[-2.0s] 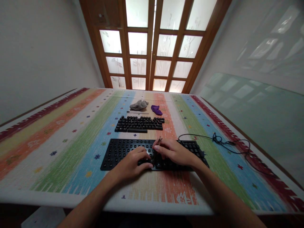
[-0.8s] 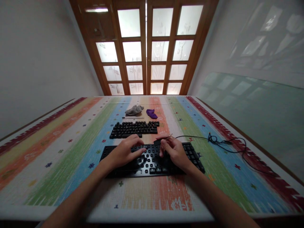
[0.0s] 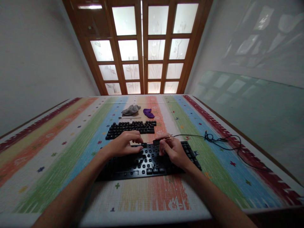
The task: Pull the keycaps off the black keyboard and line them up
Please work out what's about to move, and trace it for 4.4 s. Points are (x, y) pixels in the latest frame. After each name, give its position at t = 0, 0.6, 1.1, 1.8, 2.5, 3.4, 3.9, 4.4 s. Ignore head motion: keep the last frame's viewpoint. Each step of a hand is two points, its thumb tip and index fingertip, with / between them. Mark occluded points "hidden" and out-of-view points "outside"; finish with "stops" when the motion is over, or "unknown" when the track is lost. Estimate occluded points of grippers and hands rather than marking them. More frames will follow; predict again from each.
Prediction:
black keycap: (144, 145) (144, 145) (141, 136) stops
left hand: (142, 147)/(142, 147) (141, 145)/(142, 147) (140, 138)/(138, 139) (140, 137)/(138, 138) (140, 137)/(137, 138) (141, 136)/(140, 136) stops
right hand: (160, 140)/(156, 140) (155, 148)/(151, 146) (157, 145)/(153, 141) stops

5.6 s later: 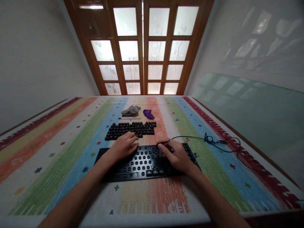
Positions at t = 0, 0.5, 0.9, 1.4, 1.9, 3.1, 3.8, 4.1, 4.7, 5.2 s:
wire keycap puller with black grip: (161, 144) (156, 160) (165, 162) (162, 166) (162, 168) (148, 157) (149, 156) (150, 158) (164, 135) (166, 135)
black keycap: (149, 173) (149, 173) (149, 173) (149, 173) (149, 173) (149, 173) (147, 172) (146, 171) (146, 137) (146, 137)
left hand: (137, 144)/(137, 143) (145, 175)/(149, 172) (144, 176)/(149, 171) (144, 175)/(148, 174) (143, 176)/(146, 175) (145, 179)/(148, 172) (147, 177)/(147, 173) (145, 173)/(143, 173) (146, 139)/(144, 139) (145, 139)/(144, 139)
right hand: (159, 146)/(157, 146) (157, 157)/(157, 161) (164, 163)/(161, 164) (161, 167)/(158, 167) (162, 168)/(159, 168) (145, 160)/(146, 166) (147, 155)/(149, 161) (148, 158)/(152, 165) (167, 130)/(163, 133) (169, 130)/(165, 133)

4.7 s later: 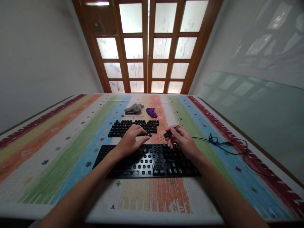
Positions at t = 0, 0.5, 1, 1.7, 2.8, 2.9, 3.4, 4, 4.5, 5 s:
wire keycap puller with black grip: (167, 134) (170, 134) (169, 136) (168, 138) (167, 139) (167, 139) (167, 140) (167, 140) (167, 140) (165, 143)
left hand: (148, 137)/(147, 137) (148, 137)/(146, 137) (148, 136)/(148, 136) (147, 136)/(148, 135) (131, 136)/(132, 134) (130, 136)/(131, 135) (130, 136)/(131, 135) (128, 135)/(130, 136) (130, 136)/(131, 135) (143, 164)/(143, 161)
right hand: (170, 129)/(166, 132) (173, 129)/(168, 132) (171, 130)/(167, 133) (169, 132)/(165, 136) (168, 133)/(165, 137) (169, 134)/(165, 137) (169, 134)/(166, 137) (168, 134)/(165, 137) (168, 135)/(165, 138) (166, 137)/(164, 140)

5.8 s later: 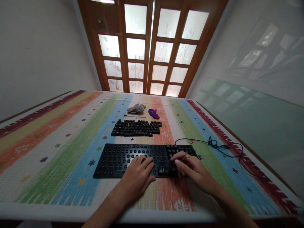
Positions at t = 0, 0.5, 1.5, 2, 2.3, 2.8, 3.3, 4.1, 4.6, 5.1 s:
wire keycap puller with black grip: (175, 163) (173, 170) (158, 167) (160, 160) (161, 155) (162, 153) (165, 148) (172, 139) (177, 138) (177, 139)
black keycap: (161, 172) (161, 172) (161, 172) (161, 172) (158, 172) (156, 161) (150, 156) (151, 141) (154, 136) (153, 136)
left hand: (155, 178)/(156, 167) (153, 179)/(154, 169) (149, 182)/(154, 170) (149, 182)/(153, 170) (150, 182)/(153, 171) (156, 168)/(158, 158) (155, 160)/(154, 154) (154, 143)/(155, 141) (156, 138)/(157, 140) (156, 136)/(156, 137)
right hand: (175, 161)/(171, 164) (173, 169)/(170, 173) (155, 173)/(154, 176) (156, 158)/(157, 165) (157, 152)/(160, 160) (162, 150)/(159, 155) (165, 147)/(161, 151) (173, 137)/(170, 140) (179, 135)/(175, 138) (179, 136)/(174, 138)

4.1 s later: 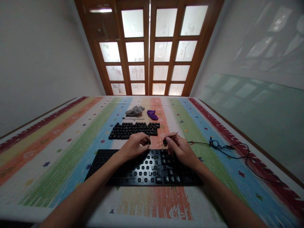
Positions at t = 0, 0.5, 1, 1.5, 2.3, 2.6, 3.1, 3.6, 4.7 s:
wire keycap puller with black grip: (166, 141) (171, 140) (171, 141) (171, 142) (170, 143) (169, 145) (172, 170) (170, 177) (158, 163)
black keycap: (148, 143) (154, 138) (154, 138) (154, 137) (154, 137) hidden hidden hidden hidden
left hand: (149, 145)/(150, 144) (153, 141)/(154, 143) (153, 138)/(153, 139) (152, 138)/(155, 138) (154, 138)/(155, 138) (154, 139)/(156, 135) (153, 177)/(157, 174) (152, 183)/(158, 176) (152, 184)/(158, 177)
right hand: (166, 139)/(165, 142) (172, 137)/(169, 139) (173, 138)/(169, 140) (172, 139)/(168, 141) (170, 140)/(168, 144) (169, 141)/(168, 146) (173, 169)/(170, 171) (171, 177)/(168, 179) (153, 163)/(155, 169)

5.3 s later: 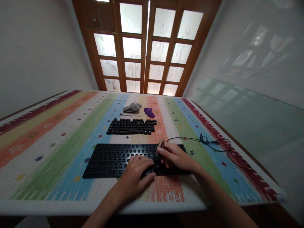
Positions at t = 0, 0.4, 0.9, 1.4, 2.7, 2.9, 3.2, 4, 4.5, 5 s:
wire keycap puller with black grip: (160, 151) (159, 151) (162, 142) (167, 133) (175, 129) (176, 128) (176, 128) (175, 129) (175, 130) (168, 136)
black keycap: (156, 168) (154, 163) (155, 148) (154, 136) (155, 135) (155, 134) (154, 133) stops
left hand: (153, 175)/(156, 166) (153, 168)/(150, 167) (153, 153)/(151, 152) (153, 137)/(152, 137) (155, 139)/(156, 139) (155, 137)/(155, 137) (155, 135)/(155, 134) (153, 134)/(155, 131) (158, 143)/(157, 143) (160, 151)/(161, 146)
right hand: (157, 149)/(160, 155) (156, 151)/(159, 158) (159, 142)/(162, 149) (171, 129)/(166, 132) (179, 124)/(175, 127) (179, 123)/(175, 126) (180, 123)/(175, 126) (178, 124)/(174, 127) (177, 125)/(174, 129) (169, 132)/(168, 139)

